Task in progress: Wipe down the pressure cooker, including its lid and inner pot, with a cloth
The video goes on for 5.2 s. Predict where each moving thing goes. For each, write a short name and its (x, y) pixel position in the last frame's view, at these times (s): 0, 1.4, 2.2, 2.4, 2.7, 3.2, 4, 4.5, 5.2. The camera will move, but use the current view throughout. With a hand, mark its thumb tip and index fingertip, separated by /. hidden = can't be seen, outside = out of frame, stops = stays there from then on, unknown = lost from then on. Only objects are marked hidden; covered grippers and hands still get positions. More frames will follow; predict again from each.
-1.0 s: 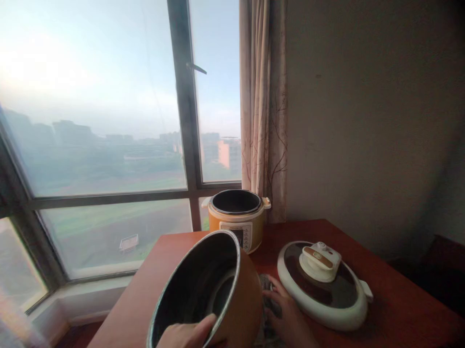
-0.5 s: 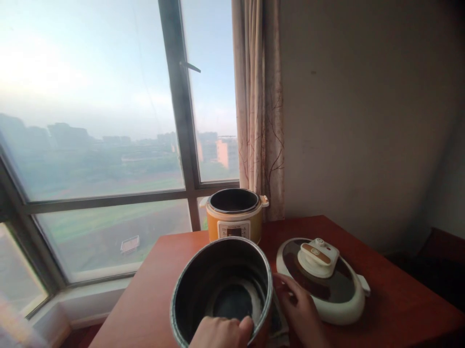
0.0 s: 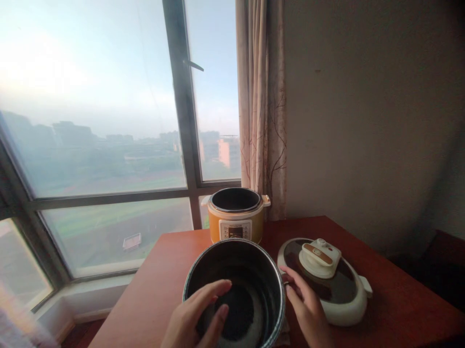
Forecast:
dark metal inner pot: (234, 293) (232, 179) (235, 189) (236, 192) (236, 198) (236, 202) (236, 214) stops
orange and white pressure cooker body: (236, 218) (236, 218) (236, 218) (236, 218) (236, 218) (232, 232) (235, 252) stops
left hand: (222, 310)/(228, 287) (201, 175)/(199, 184) (210, 188)/(210, 184) (211, 192)/(213, 188) (212, 201)/(214, 199) (214, 204)/(214, 202) (209, 211)/(210, 208) unknown
right hand: (287, 285)/(280, 270) (265, 171)/(265, 163) (259, 179)/(259, 174) (260, 187)/(258, 185) (259, 195)/(258, 196) (257, 201)/(261, 201) (265, 210)/(262, 213) (266, 209)/(261, 211) (301, 246)/(299, 237)

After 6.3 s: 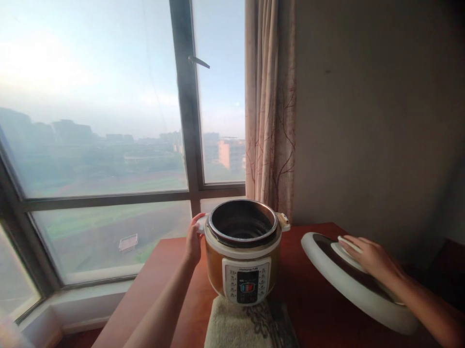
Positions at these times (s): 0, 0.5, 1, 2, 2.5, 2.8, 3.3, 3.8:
white and brown cooker lid: (356, 278) (300, 221) (241, 222) stops
right hand: (340, 243)/(340, 240) (291, 192)/(295, 184) (229, 196)/(241, 190) (230, 197)/(237, 193) (231, 199)/(236, 195) (230, 197)/(237, 198) (231, 198)/(235, 197) (286, 211)/(284, 209)

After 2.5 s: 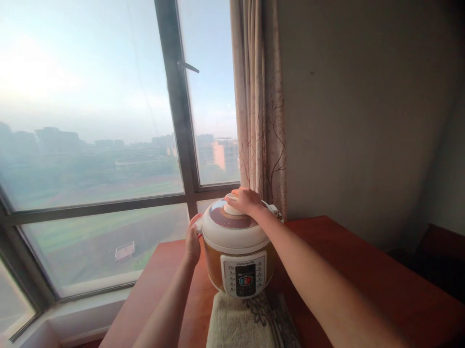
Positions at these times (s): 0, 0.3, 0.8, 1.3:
right hand: (226, 199)/(230, 195) (225, 198)/(232, 198) (226, 199)/(230, 198) (279, 207)/(277, 206)

